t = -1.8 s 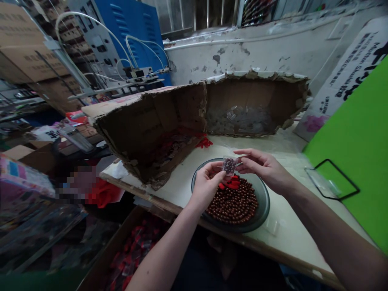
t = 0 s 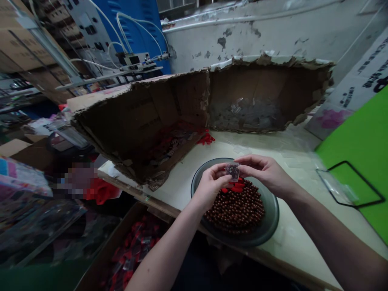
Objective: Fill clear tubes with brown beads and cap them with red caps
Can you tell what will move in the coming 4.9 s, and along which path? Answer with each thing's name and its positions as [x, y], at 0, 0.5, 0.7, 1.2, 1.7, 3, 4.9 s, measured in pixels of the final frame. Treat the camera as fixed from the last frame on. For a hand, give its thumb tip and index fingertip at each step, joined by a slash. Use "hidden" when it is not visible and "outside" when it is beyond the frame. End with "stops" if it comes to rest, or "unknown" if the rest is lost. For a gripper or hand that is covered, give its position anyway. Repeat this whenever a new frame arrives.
clear plastic tube: [233, 171] [206, 176] [205, 178] [223, 185] [234, 197] [240, 208] hidden
red plastic cap: hidden hidden [223, 183] [235, 178] [244, 194] [245, 199] hidden
left hand: [234, 177]/[233, 166] [211, 177]/[209, 173] [210, 178]/[208, 176] [224, 188]/[227, 182] [240, 201]/[242, 197] [247, 202]/[247, 205] unknown
right hand: [239, 168]/[234, 163] [230, 182]/[229, 184] [220, 189]/[222, 186] [236, 178]/[230, 172] [242, 188]/[237, 184] [243, 162]/[230, 171] [277, 203]/[276, 196]

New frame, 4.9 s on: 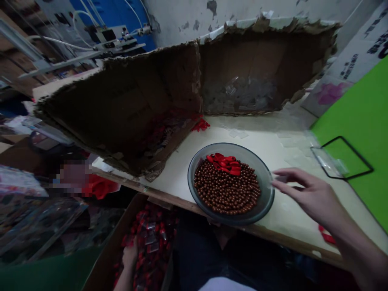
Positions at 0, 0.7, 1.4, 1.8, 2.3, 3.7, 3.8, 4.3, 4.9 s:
clear plastic tube: [276, 179] [213, 183] [231, 173] [228, 178] [225, 177] [223, 177] [224, 178] [200, 174] [200, 170]
right hand: [273, 182]/[272, 176] [216, 186]/[214, 182] [234, 180]/[227, 161] [235, 184]/[233, 172] [234, 169]/[233, 165] [234, 182]/[232, 176] [236, 182]/[235, 177] [241, 183]/[240, 184] [224, 172]/[224, 170]

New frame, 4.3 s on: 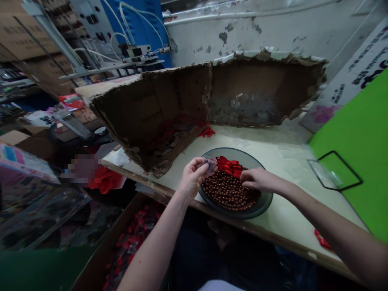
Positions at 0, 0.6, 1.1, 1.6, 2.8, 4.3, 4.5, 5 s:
clear plastic tube: [210, 167] [209, 165] [214, 167] [227, 174] [236, 188] hidden hidden hidden
red plastic cap: hidden hidden [226, 187] [238, 163] [242, 183] hidden hidden hidden
clear plastic tube: hidden hidden hidden hidden hidden [303, 181] [304, 172] [233, 181]
left hand: [211, 165]/[207, 163] [213, 167]/[212, 160] [216, 166]/[216, 162] [229, 174]/[229, 170] [240, 181]/[240, 184] [144, 222]/[142, 227] [151, 198]/[146, 194] [211, 168]/[214, 161]
right hand: [243, 183]/[242, 184] [228, 173]/[228, 172] [231, 187]/[232, 185] [237, 165]/[238, 166] [237, 150]/[232, 162] [298, 180]/[303, 177] [296, 169]/[301, 160] [237, 182]/[232, 179]

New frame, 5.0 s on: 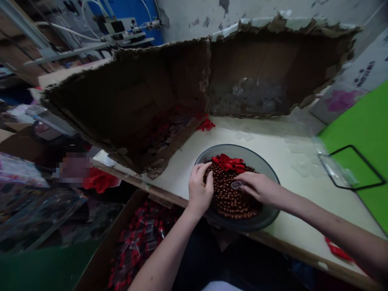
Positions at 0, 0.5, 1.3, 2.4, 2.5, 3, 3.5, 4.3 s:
clear plastic tube: [237, 185] [237, 182] [237, 175] [231, 175] [235, 176] [234, 174] [224, 172] [241, 168]
left hand: [212, 172]/[214, 164] [211, 175]/[215, 167] [237, 183]/[237, 169] [233, 186]/[228, 166] [235, 187]/[231, 167] [202, 158]/[213, 156] [212, 162]/[224, 161] [245, 179]/[241, 165]

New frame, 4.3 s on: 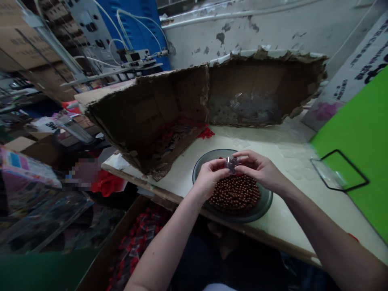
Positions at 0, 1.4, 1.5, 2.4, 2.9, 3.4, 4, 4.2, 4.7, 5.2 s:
clear plastic tube: [232, 164] [237, 177] [238, 177] [209, 166] [212, 165] [227, 178] [231, 180] [232, 180] [229, 183] [233, 181]
red plastic cap: hidden hidden hidden hidden [227, 165] [236, 180] [241, 184] [241, 185] [239, 188] [241, 176]
left hand: [234, 172]/[231, 162] [237, 190]/[241, 174] [238, 188]/[240, 174] [213, 168]/[209, 163] [217, 173]/[213, 162] [230, 179]/[230, 175] [233, 180]/[237, 174] [233, 180]/[239, 175] [233, 182]/[235, 179] [234, 178]/[232, 176]
right hand: [236, 168]/[232, 157] [247, 180]/[245, 176] [247, 181]/[246, 176] [235, 172]/[234, 172] [228, 168]/[229, 167] [239, 175]/[236, 169] [240, 179]/[240, 176] [241, 180]/[240, 178] [236, 179]/[235, 179] [264, 163]/[252, 156]

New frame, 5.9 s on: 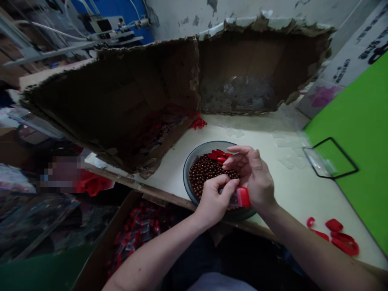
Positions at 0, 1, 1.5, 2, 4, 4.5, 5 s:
right hand: [253, 150]/[227, 151] [278, 161]/[279, 156] [230, 174]/[230, 178] [209, 185]/[211, 184] unknown

